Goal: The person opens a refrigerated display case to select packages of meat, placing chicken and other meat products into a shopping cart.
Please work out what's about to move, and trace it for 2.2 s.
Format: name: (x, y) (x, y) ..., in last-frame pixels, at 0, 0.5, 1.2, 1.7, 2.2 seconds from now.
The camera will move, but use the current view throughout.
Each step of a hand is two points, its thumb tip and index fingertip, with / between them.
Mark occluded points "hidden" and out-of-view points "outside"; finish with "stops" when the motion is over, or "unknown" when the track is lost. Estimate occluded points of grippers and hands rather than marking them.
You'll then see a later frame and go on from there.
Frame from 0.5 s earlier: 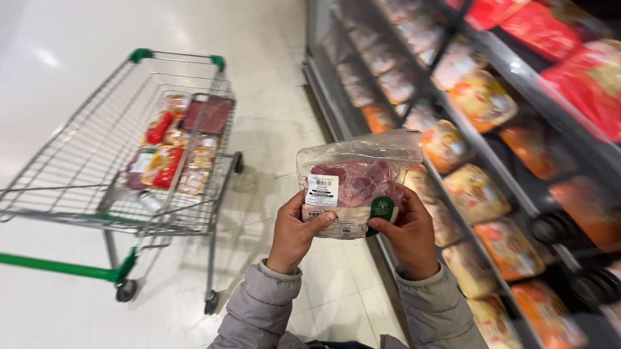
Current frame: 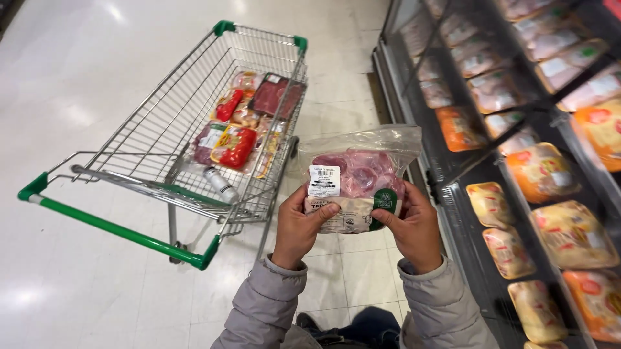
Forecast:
vacuum-sealed veal package: (357, 182) (322, 101) (273, 33) (245, 12) outside
left hand: (341, 202)/(331, 183) (310, 111)/(300, 101) (271, 41)/(260, 38) (221, 32)/(227, 27) (235, 11)/(246, 7)
right hand: (371, 211)/(389, 177) (344, 118)/(350, 91) (311, 51)/(306, 36) (274, 23)/(274, 8) outside

